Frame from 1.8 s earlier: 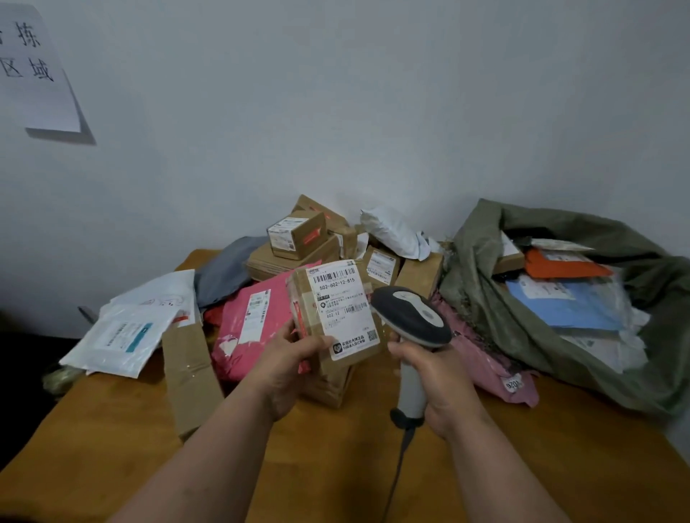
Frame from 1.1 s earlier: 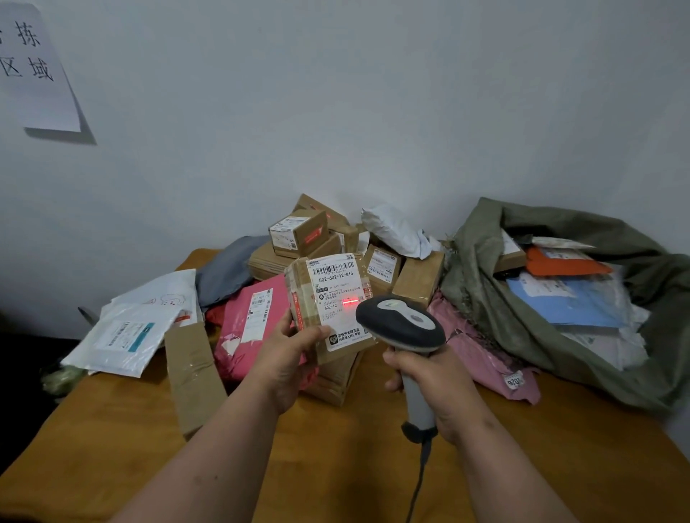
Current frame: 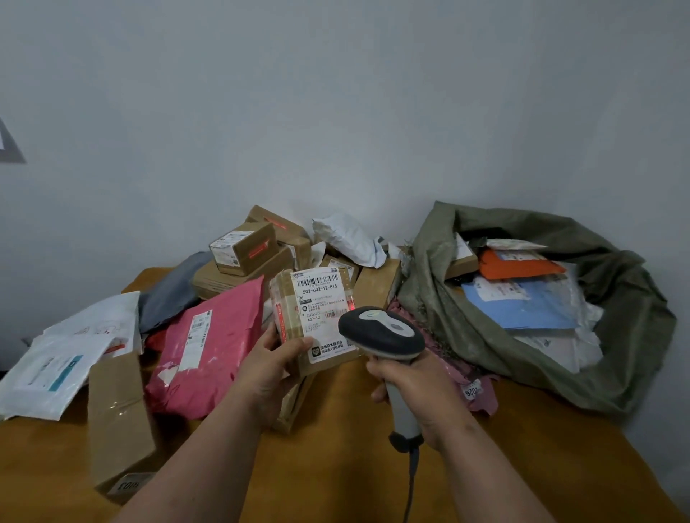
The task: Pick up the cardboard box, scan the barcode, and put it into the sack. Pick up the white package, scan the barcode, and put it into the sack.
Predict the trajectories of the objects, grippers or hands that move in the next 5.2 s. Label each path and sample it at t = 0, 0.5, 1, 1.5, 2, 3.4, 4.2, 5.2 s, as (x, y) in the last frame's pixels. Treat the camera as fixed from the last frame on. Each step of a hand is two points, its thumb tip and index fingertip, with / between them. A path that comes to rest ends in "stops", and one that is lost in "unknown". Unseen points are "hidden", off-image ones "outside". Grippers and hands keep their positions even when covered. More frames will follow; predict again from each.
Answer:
small cardboard box with white label: (316, 319) (391, 301) (498, 243) (477, 228) (485, 235) stops
handheld barcode scanner: (390, 356) (435, 325) (540, 254) (507, 243) (471, 254) (130, 317) (96, 337) (128, 298)
white bubble mailer with teal label: (49, 374) hidden hidden hidden hidden (35, 363) (60, 379) (48, 279)
white mailer with red cartoon print: (106, 321) (106, 321) (106, 321) (106, 321) (106, 321) (106, 321) (92, 329) (102, 235)
plain white bubble mailer: hidden hidden hidden hidden hidden (5, 328) (11, 335) outside
left hand: (316, 346)/(303, 316) (380, 303)/(363, 298) (493, 241)/(490, 242) (478, 249)/(480, 243) (413, 248)/(410, 241) (40, 370)/(29, 382) (44, 367)/(8, 401) (22, 287)/(18, 270)
right hand: (366, 364)/(365, 345) (406, 325)/(414, 315) (520, 251)/(519, 244) (495, 234)/(494, 235) (457, 255)/(455, 255) (101, 319)/(111, 327) (77, 342)/(75, 346) (100, 296)/(115, 300)

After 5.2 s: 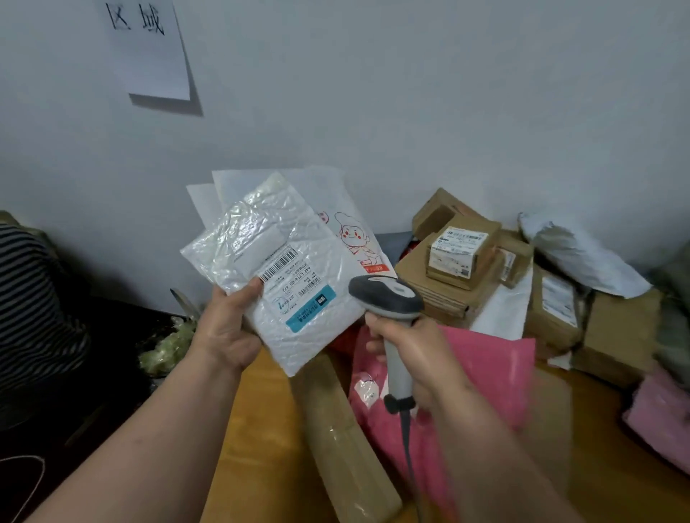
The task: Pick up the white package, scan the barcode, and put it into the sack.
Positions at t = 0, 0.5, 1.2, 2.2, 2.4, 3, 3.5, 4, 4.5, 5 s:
handheld barcode scanner: (390, 321) outside outside outside outside outside outside outside outside outside
white bubble mailer with teal label: (278, 272) (546, 355) (565, 392) (648, 408) (656, 409) (642, 409) (633, 405) (629, 392) outside outside
white mailer with red cartoon print: (323, 221) outside (673, 401) outside stops
plain white bubble mailer: (205, 203) (493, 208) (531, 287) hidden hidden hidden hidden hidden hidden (620, 332)
left hand: (268, 285)/(256, 261) (563, 371)/(529, 320) (551, 351)/(550, 349) (633, 397)/(605, 372) (638, 398)/(612, 375) (612, 392)/(609, 376) (602, 383)/(602, 372) (601, 373)/(593, 356) outside outside
right hand: (363, 315)/(368, 317) (678, 406)/(668, 404) (667, 431)/(669, 420) outside outside outside outside outside outside outside

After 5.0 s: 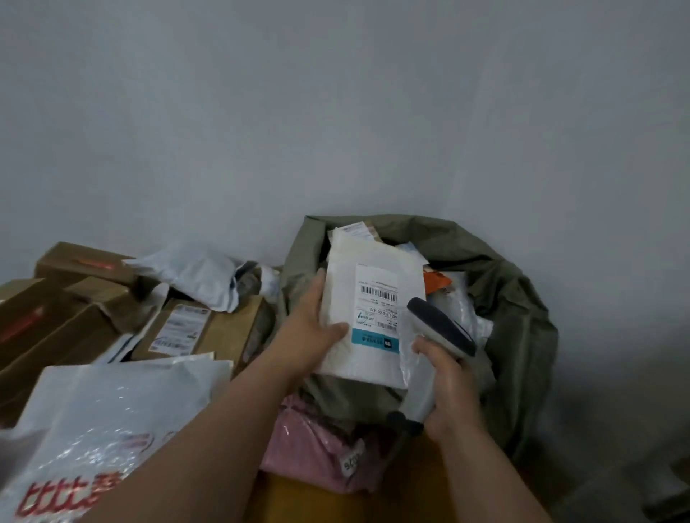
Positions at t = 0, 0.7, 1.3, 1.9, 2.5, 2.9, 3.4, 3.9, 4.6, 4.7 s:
handheld barcode scanner: (433, 349) (490, 285) (458, 286) (377, 318) (198, 457) (193, 426) (230, 386) outside outside outside
white bubble mailer with teal label: (372, 313) (427, 274) (420, 275) (432, 274) stops
white mailer with red cartoon print: (113, 442) (113, 442) (113, 442) (113, 442) (191, 427) (197, 430) (119, 325) (163, 376) (251, 459) (255, 453)
left hand: (348, 322)/(330, 267) (431, 317)/(414, 271) (423, 299)/(414, 271) (312, 312)/(306, 300) outside/(47, 461) outside/(98, 451) outside outside outside outside
right hand: (408, 340)/(415, 333) (474, 273)/(476, 276) (444, 277)/(443, 276) (356, 311)/(355, 315) (165, 457)/(177, 452) (157, 432)/(166, 439) (195, 381)/(224, 370) outside outside outside

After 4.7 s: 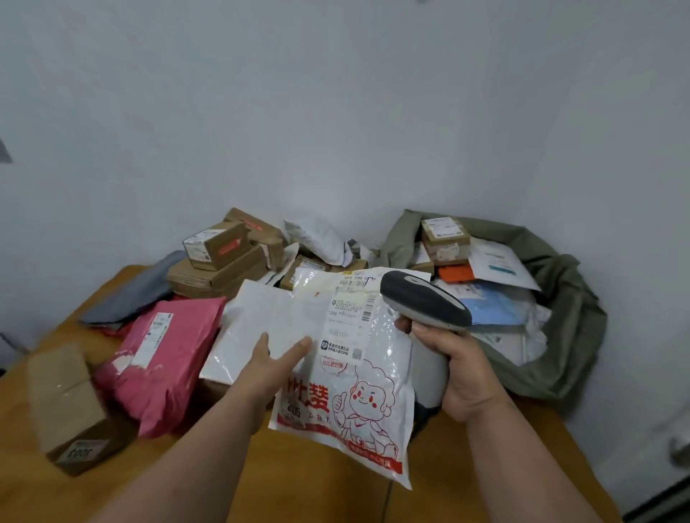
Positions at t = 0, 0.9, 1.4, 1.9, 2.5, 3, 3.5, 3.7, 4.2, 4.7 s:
handheld barcode scanner: (427, 324) (390, 359) (382, 336) (379, 330) (389, 327) (430, 328) (485, 323) (530, 315) (567, 281) (540, 266)
white mailer with red cartoon print: (349, 369) (299, 336) (302, 336) (301, 334) (310, 334) (333, 331) (406, 296) (462, 284) (502, 269) (497, 264)
left hand: (307, 335)/(266, 329) (263, 341)/(260, 330) (267, 343)/(265, 331) (268, 343)/(265, 328) (278, 342)/(275, 329) (305, 335)/(304, 324) (379, 285)/(366, 274) (436, 273)/(431, 253) (500, 270)/(487, 247) (491, 270)/(483, 259)
right hand: (407, 335)/(399, 317) (365, 360)/(369, 353) (358, 337)/(362, 347) (355, 331)/(360, 336) (367, 326)/(371, 329) (405, 326)/(412, 319) (465, 318)/(461, 318) (508, 305)/(508, 306) (553, 268)/(553, 274) (527, 256)/(535, 255)

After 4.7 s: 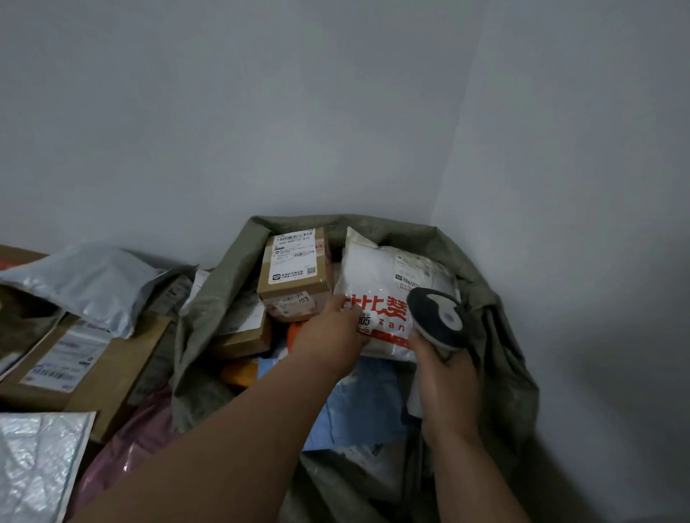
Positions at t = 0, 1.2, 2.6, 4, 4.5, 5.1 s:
handheld barcode scanner: (433, 338) outside outside hidden outside outside
white mailer with red cartoon print: (394, 295) hidden (425, 280) stops
plain white bubble mailer: (38, 466) (100, 451) (7, 484) outside outside outside
left hand: (364, 331)/(358, 304) outside outside outside outside outside
right hand: (409, 323)/(432, 308) outside outside unknown

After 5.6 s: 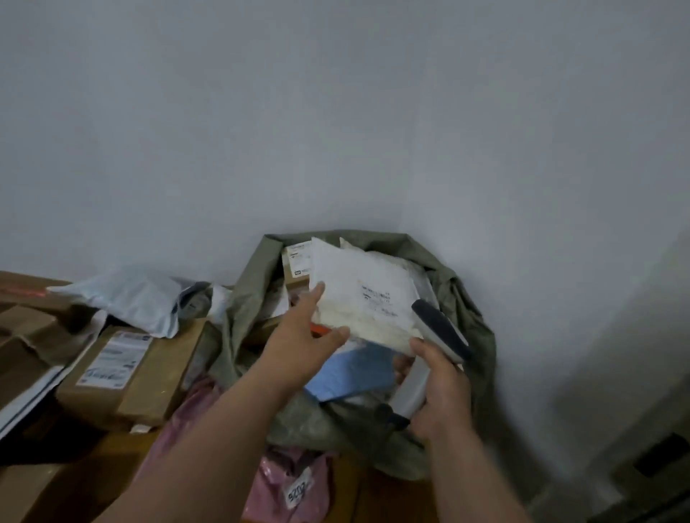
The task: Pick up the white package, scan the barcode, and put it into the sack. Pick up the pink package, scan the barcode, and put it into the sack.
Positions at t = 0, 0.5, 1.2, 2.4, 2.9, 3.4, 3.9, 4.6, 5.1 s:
handheld barcode scanner: (431, 349) (443, 308) (296, 369) outside outside outside outside hidden hidden
plain white bubble mailer: (367, 297) (391, 267) (362, 287) stops
left hand: (345, 326)/(320, 277) (367, 287)/(359, 269) (193, 366)/(190, 353) outside outside outside outside outside outside
right hand: (405, 344)/(407, 341) (423, 300)/(427, 299) (267, 376)/(273, 376) outside outside outside outside unknown

